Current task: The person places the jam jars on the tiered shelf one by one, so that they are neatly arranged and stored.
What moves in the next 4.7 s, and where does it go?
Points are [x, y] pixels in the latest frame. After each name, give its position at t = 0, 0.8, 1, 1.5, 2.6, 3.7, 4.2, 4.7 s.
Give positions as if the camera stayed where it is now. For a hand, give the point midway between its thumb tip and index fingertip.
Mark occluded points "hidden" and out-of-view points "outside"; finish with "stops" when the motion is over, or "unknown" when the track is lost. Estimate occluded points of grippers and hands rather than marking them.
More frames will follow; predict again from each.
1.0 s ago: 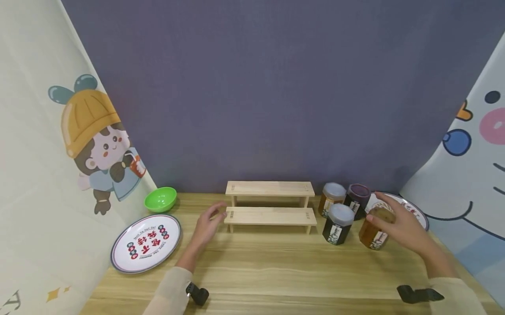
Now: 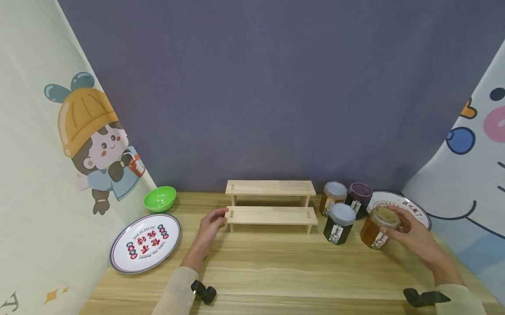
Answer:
amber jam jar with yellowish lid: [379, 227] [378, 228] [378, 229] [382, 218] [348, 183] [283, 172] [264, 172] [256, 173]
right hand: [389, 217] [389, 218] [389, 219] [392, 208] [358, 173] [286, 160] [265, 160] [257, 162]

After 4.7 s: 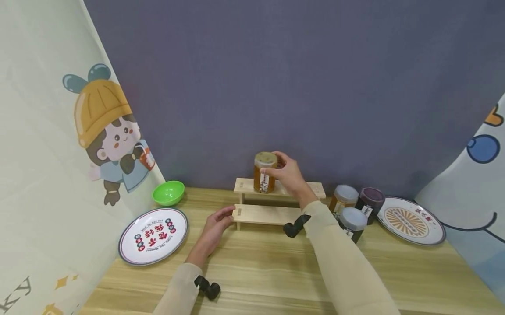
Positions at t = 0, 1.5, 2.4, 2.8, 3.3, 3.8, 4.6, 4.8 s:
right hand: [267, 161] [278, 165] [325, 184] [354, 197] [373, 211] [366, 219] [358, 219] [359, 219]

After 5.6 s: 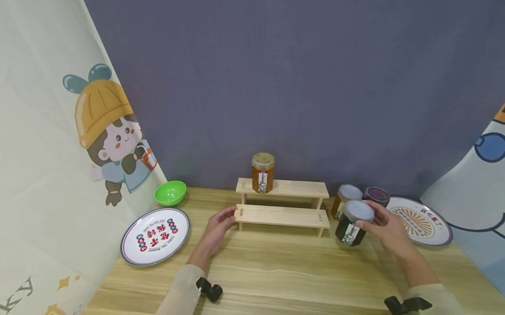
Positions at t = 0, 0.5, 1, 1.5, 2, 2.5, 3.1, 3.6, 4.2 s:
black jam jar with pale blue lid: [354, 223] [347, 207] [335, 192] [318, 181] [309, 174] [304, 174] stops
right hand: [364, 212] [356, 196] [342, 180] [324, 168] [313, 161] [310, 161] [313, 165] [312, 165] [330, 170]

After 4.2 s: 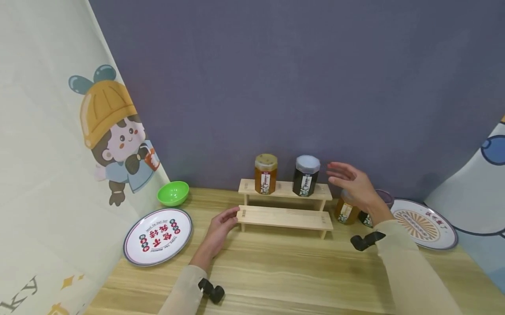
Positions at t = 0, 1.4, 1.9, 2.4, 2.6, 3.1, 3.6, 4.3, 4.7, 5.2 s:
dark jam jar with purple lid: [377, 207] [377, 207] [377, 209] [378, 209] [380, 205] [390, 202] [377, 204] [296, 207] [276, 204] [271, 205]
right hand: [334, 171] [390, 195] [385, 200] [384, 199] [387, 197] [399, 193] [386, 194] [301, 198] [279, 196] [274, 196]

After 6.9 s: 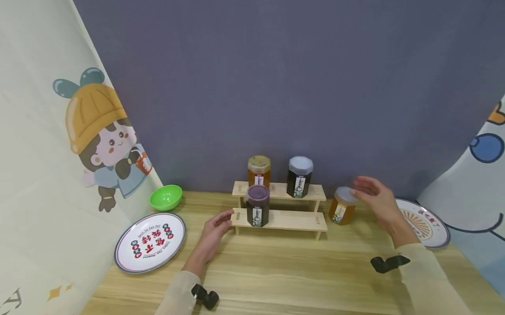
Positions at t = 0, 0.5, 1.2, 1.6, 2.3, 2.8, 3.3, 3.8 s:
orange jam jar with pale blue lid: [343, 206] [343, 206] [345, 207] [350, 208] [324, 207] [304, 210] [302, 210] [300, 208]
right hand: [358, 184] [354, 193] [354, 198] [358, 198] [330, 197] [310, 200] stops

